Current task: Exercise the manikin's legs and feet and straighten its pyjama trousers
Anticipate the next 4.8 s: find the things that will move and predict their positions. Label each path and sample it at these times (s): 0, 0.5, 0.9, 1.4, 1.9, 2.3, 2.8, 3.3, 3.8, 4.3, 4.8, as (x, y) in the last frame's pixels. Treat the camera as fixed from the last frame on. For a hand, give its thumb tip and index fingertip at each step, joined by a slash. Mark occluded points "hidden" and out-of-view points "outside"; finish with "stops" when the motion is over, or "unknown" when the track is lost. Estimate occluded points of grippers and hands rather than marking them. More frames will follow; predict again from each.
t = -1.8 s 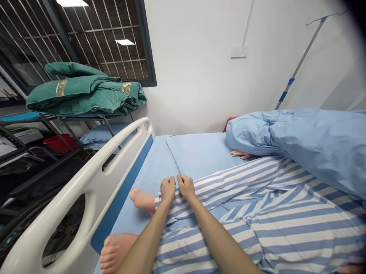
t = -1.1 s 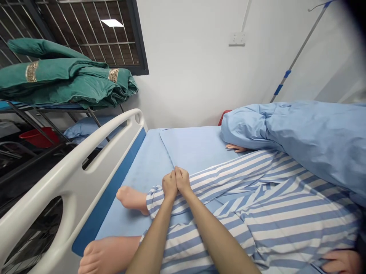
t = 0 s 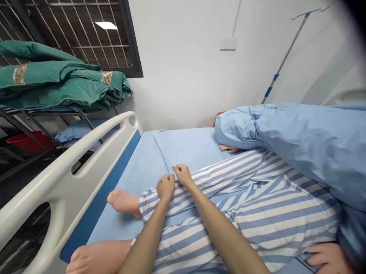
left hand: (171, 177)/(173, 185) (176, 168)/(179, 176) (176, 169)/(179, 177) (176, 170)/(179, 179) (178, 169)/(180, 177) (190, 163)/(192, 170) (190, 166)/(191, 173) (190, 167)/(192, 173) (190, 166)/(192, 175) (195, 156)/(199, 163) (198, 161)/(200, 166)
right hand: (175, 167)/(181, 173) (180, 162)/(180, 172) (179, 164)/(179, 173) (189, 160)/(192, 169) (190, 161)/(193, 170) (196, 158)/(194, 167) (194, 160)/(194, 169) (199, 158)/(203, 166) (201, 160)/(203, 169) (203, 158)/(202, 167) (200, 158)/(200, 166)

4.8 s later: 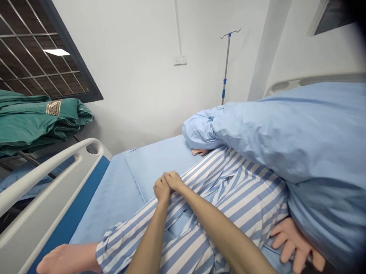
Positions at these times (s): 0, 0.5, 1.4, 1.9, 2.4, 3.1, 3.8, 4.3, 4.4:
blue and white striped pyjama trousers: (208, 210) (206, 208) (207, 204) (206, 205) (203, 206) (203, 211) (200, 214) (197, 222) (196, 227)
left hand: (164, 177)/(169, 181) (166, 178)/(167, 186) (181, 166)/(188, 174) (183, 167)/(187, 178) (185, 167)/(184, 179) (113, 203)/(113, 215) (125, 214)/(127, 222) (116, 244)/(119, 249) outside
right hand: (165, 174)/(167, 182) (179, 166)/(184, 170) (183, 161)/(185, 168) (184, 159)/(188, 166) unknown

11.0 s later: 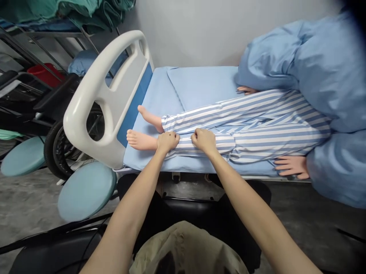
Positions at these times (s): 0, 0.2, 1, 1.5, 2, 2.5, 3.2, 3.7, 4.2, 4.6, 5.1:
blue and white striped pyjama trousers: (234, 127) (233, 131) (234, 127) (235, 124) (235, 124) (237, 126) (235, 125) (235, 125) (236, 126) (241, 124) (238, 124)
left hand: (177, 135)/(175, 137) (177, 136)/(176, 139) (180, 130)/(178, 137) (179, 130)/(180, 136) (177, 129)/(178, 136) (175, 119)/(172, 127) (181, 124)/(185, 132) (184, 127)/(184, 135) (186, 128)/(184, 136) (200, 110)/(197, 120) (199, 117)/(201, 127)
right hand: (195, 134)/(197, 135) (195, 134)/(197, 136) (195, 133)/(196, 135) (184, 125)/(186, 132) (181, 125)/(182, 133) (182, 122)/(185, 130) (184, 120)/(184, 130) (192, 116)/(195, 125) (192, 123)/(194, 131) (202, 116)/(198, 125) (203, 117)/(200, 125)

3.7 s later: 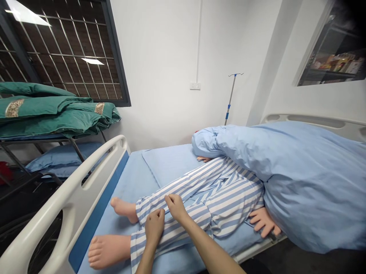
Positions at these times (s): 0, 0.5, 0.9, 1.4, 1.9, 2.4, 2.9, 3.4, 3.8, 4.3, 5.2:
left hand: (161, 209)/(162, 220) (163, 210)/(163, 221) (172, 191)/(172, 201) (173, 197)/(177, 205) (177, 199)/(177, 210) (181, 200)/(179, 210) (188, 192)/(191, 200) (188, 194)/(191, 200) (189, 194)/(191, 204) (194, 190)/(194, 198) (197, 194)/(199, 200)
right hand: (167, 197)/(171, 206) (168, 203)/(171, 212) (175, 194)/(174, 203) (177, 195)/(176, 204) (181, 193)/(186, 202) (184, 195)/(188, 204) (190, 191)/(190, 199) (190, 192)/(190, 201) (191, 192)/(194, 200) (197, 189)/(199, 198) (266, 216)/(261, 229)

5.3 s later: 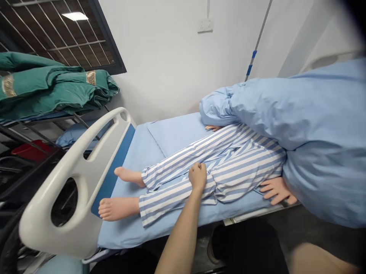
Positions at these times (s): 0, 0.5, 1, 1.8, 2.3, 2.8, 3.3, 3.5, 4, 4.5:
left hand: (201, 165)/(203, 171) (201, 165)/(203, 171) (201, 165)/(204, 171) (203, 166)/(203, 172) (211, 157)/(212, 163) (212, 160)/(215, 165) (215, 162)/(216, 164) (216, 162)/(218, 165) (218, 167)/(219, 170) (222, 160)/(224, 163)
right hand: (292, 197)/(277, 204) (291, 180)/(284, 193) (251, 186)/(243, 190) (213, 158)/(217, 166) (218, 156)/(216, 165) (216, 157)/(217, 166) (218, 152)/(224, 160) (218, 155)/(223, 163) (223, 153)/(226, 161) (227, 151)/(229, 159)

